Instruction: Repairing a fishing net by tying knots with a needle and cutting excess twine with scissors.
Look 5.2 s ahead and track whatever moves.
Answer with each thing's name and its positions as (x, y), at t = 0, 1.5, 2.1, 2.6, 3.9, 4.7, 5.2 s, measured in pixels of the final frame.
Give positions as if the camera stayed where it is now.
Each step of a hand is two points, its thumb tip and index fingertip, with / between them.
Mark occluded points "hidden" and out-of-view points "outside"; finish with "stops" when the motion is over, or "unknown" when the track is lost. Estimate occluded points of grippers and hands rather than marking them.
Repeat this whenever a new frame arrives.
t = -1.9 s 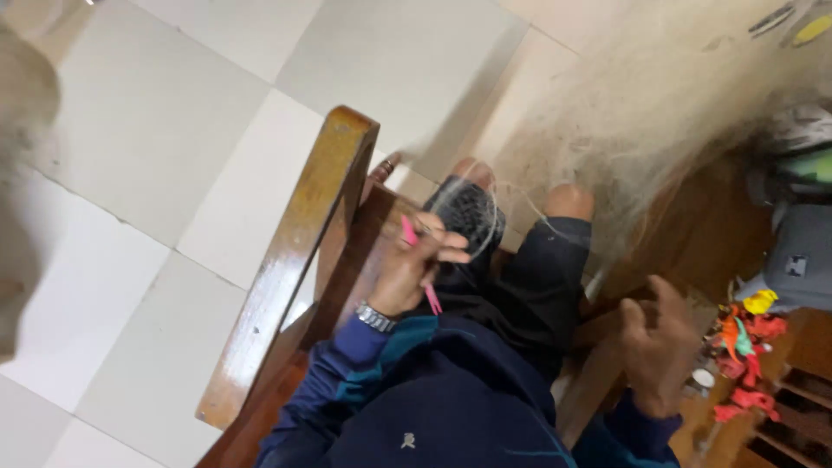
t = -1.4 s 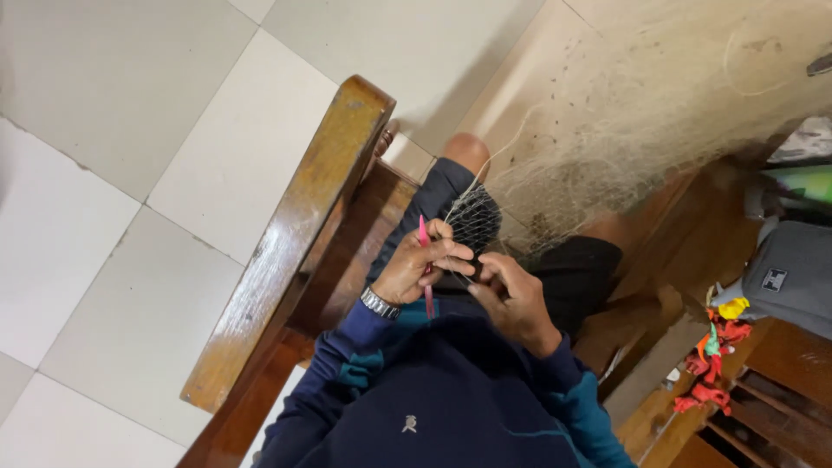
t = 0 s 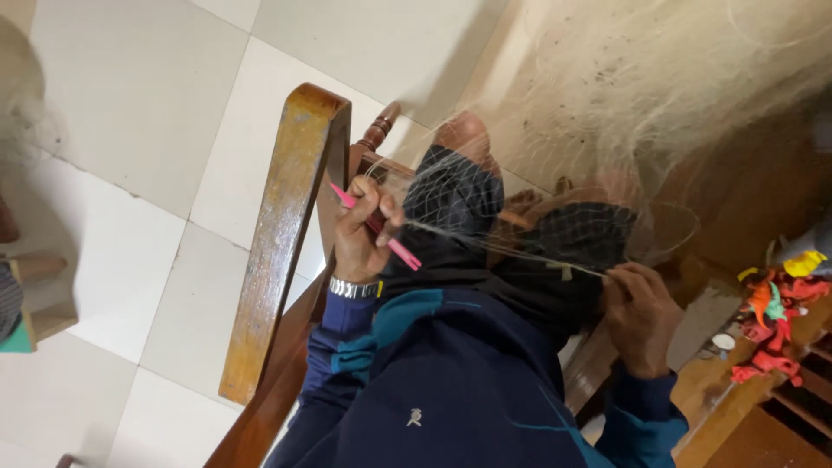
pink netting needle: (376, 226) (367, 248) (379, 233) (379, 238) (408, 227) (399, 227) (394, 220)
translucent fishing net: (605, 117) (632, 161) (603, 127) (617, 116) (564, 116) (588, 131) (592, 120)
left hand: (373, 191)/(370, 200) (362, 213)/(357, 217) (378, 198)/(375, 206) (389, 208)/(385, 210) (415, 231)/(420, 225) (406, 230)/(411, 234) (406, 222)/(409, 214)
right hand: (606, 277)/(611, 274) (552, 321)/(556, 323) (580, 300)/(584, 303) (567, 301)/(568, 300) (579, 307)/(584, 307) (563, 278)/(561, 273) (581, 269)/(596, 257)

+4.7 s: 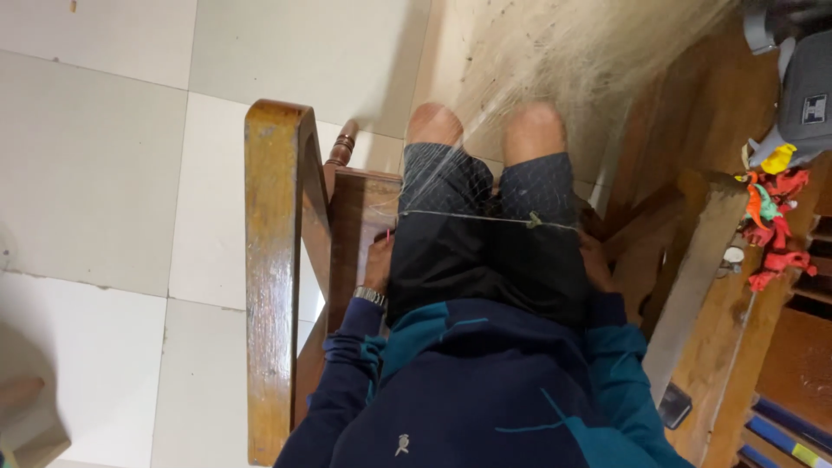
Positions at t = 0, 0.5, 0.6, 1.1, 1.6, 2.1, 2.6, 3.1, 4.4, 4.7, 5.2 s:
pink netting needle: (389, 235) (383, 227) (381, 228) (375, 214) (366, 200) (366, 210) (349, 192) (339, 192) (361, 155) (342, 138) (376, 214)
translucent fishing net: (546, 85) (549, 69) (544, 71) (598, 86) (585, 74) (598, 73) (588, 92) (600, 87) (593, 107) stops
left hand: (396, 236)/(402, 239) (396, 225)/(396, 216) (394, 224)/(393, 216) (387, 209)/(384, 210) (384, 191)/(373, 181) (375, 205)/(376, 200) (360, 196)/(364, 190) (357, 200)/(367, 189) (374, 157)/(379, 145) (361, 139)/(367, 122) (384, 220)/(390, 212)
right hand: (567, 234)/(563, 231) (583, 219)/(592, 204) (582, 222)/(596, 203) (533, 227)/(531, 210) (465, 232)/(458, 225) (480, 232)/(472, 222) (442, 308)/(432, 285) (457, 257)/(451, 243) (448, 228)/(442, 220) (452, 226)/(441, 218) (448, 240)/(439, 231)

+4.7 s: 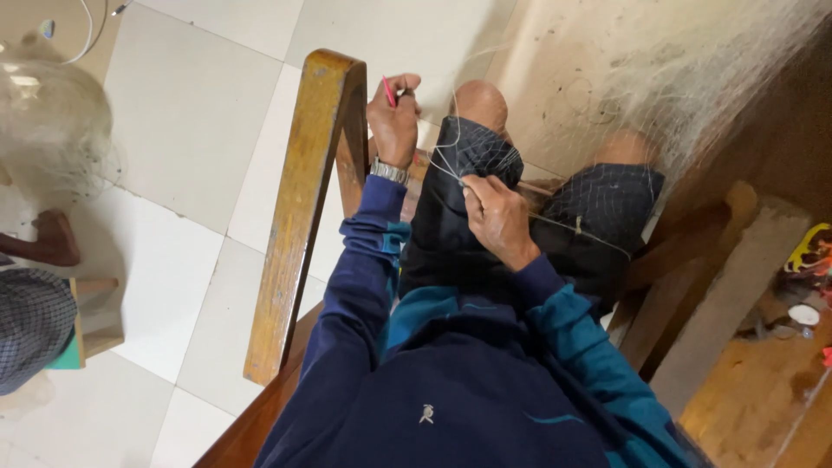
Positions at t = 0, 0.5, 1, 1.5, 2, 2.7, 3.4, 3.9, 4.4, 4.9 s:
pink netting needle: (390, 94) (412, 186) (417, 203) (422, 219) (408, 204) (397, 190) (407, 172) (380, 183) stops
translucent fishing net: (643, 97) (656, 113) (681, 85) (644, 104) (593, 80) (600, 100) (617, 128) (617, 119) (601, 104) (592, 97)
left hand: (407, 98)/(415, 83) (419, 194)/(426, 187) (451, 212)/(451, 210) (436, 233)/(441, 225) (424, 215)/(427, 211) (400, 192)/(408, 184) (411, 179)/(409, 183) (404, 178)/(397, 179) (400, 181)/(396, 183) (399, 172)/(401, 177)
right hand: (470, 191)/(462, 181) (468, 211)/(461, 200) (469, 221)/(468, 210) (488, 239)/(483, 232) (452, 227)/(449, 213) (442, 212)/(440, 193) (456, 225)/(454, 213) (561, 227)/(558, 214) (487, 232)/(482, 221) (477, 207)/(475, 192)

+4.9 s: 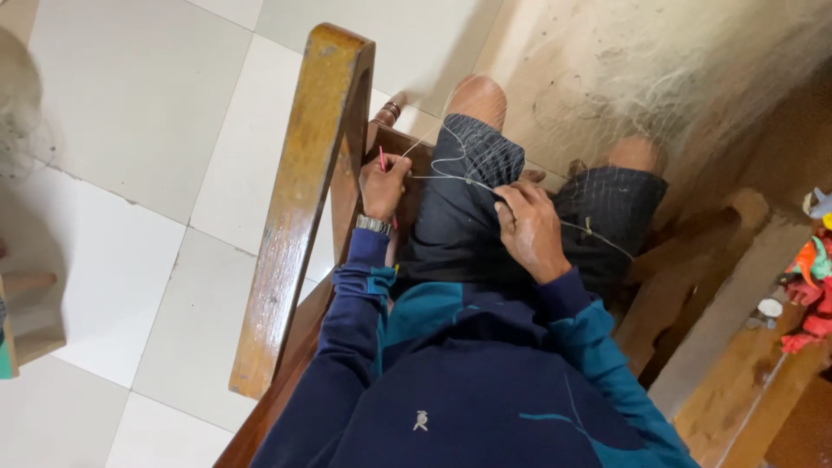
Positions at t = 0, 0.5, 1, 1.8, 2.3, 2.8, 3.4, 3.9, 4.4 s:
pink netting needle: (383, 169) (381, 163) (382, 163) (394, 176) (390, 174) (371, 179) (413, 196) (412, 208) (480, 184)
translucent fishing net: (624, 91) (616, 87) (630, 82) (656, 81) (646, 80) (667, 81) (703, 86) (657, 95) (626, 96)
left hand: (405, 160)/(406, 165) (401, 160)/(402, 161) (403, 156)/(404, 157) (401, 142)/(403, 141) (403, 143)/(404, 145) (381, 152)/(382, 149) (425, 197)/(428, 190) (418, 211)/(424, 207) (479, 193)/(487, 185)
right hand: (497, 203)/(495, 187) (472, 193)/(471, 177) (428, 195)/(430, 171) (467, 190)/(466, 170) (473, 191)/(472, 168) (505, 202)/(507, 183) (610, 213)/(615, 191) (711, 37)/(730, 33) unknown

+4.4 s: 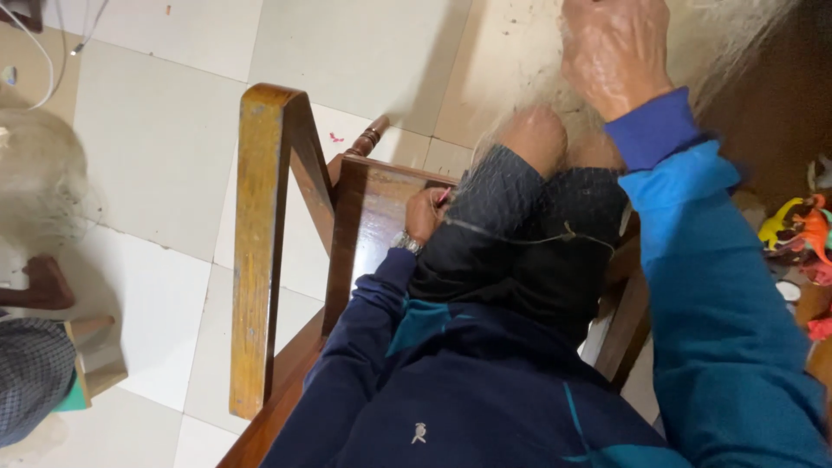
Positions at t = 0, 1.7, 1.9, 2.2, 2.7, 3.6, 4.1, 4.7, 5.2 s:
pink netting needle: (445, 196) hidden (414, 199) (375, 183) (324, 216) (369, 204) (388, 203) (375, 237) (375, 237)
translucent fishing net: (572, 91) (558, 66) (560, 79) (571, 121) stops
left hand: (446, 205)/(452, 197) (423, 194)/(425, 214) (417, 191)/(413, 211) (378, 187)/(371, 201) (349, 200)/(311, 168) (370, 206)/(368, 200) (389, 207)/(382, 189) (482, 229)/(484, 201) (491, 226)/(492, 209)

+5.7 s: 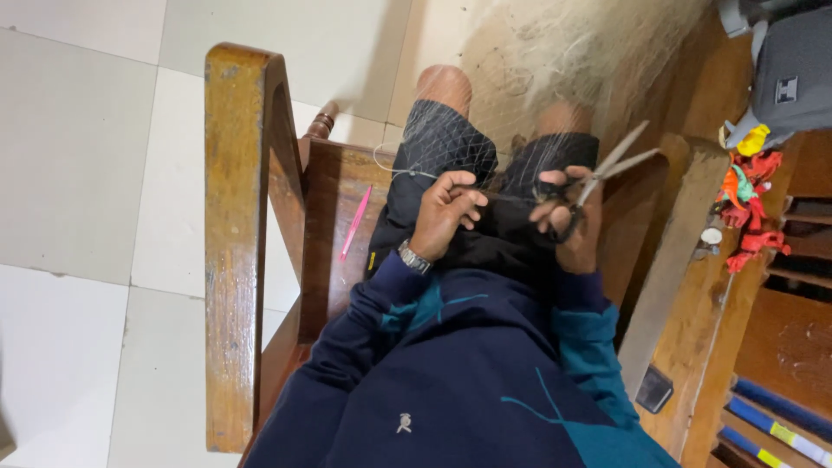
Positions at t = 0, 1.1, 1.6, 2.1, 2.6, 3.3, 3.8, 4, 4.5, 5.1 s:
black-handled scissors: (591, 183) (597, 210) (593, 205) (593, 201) (592, 195) (540, 226) (541, 221) (542, 222) (554, 226) (535, 248)
left hand: (476, 196)/(474, 181) (505, 192)/(511, 187) (516, 201)/(520, 184) (515, 197)/(518, 188) (512, 205)/(520, 202) (499, 195)/(504, 192) (498, 196)/(504, 191) (499, 196)/(505, 192) (501, 197)/(505, 194) (475, 188)/(478, 185)
right hand: (557, 211)/(570, 172) (565, 235)/(577, 199) (562, 228)/(574, 194) (559, 227)/(572, 193) (552, 222)/(577, 189) (534, 271)/(554, 227) (557, 266)/(559, 228) (559, 265)/(561, 228) (549, 262)/(569, 234) (541, 278)/(504, 260)

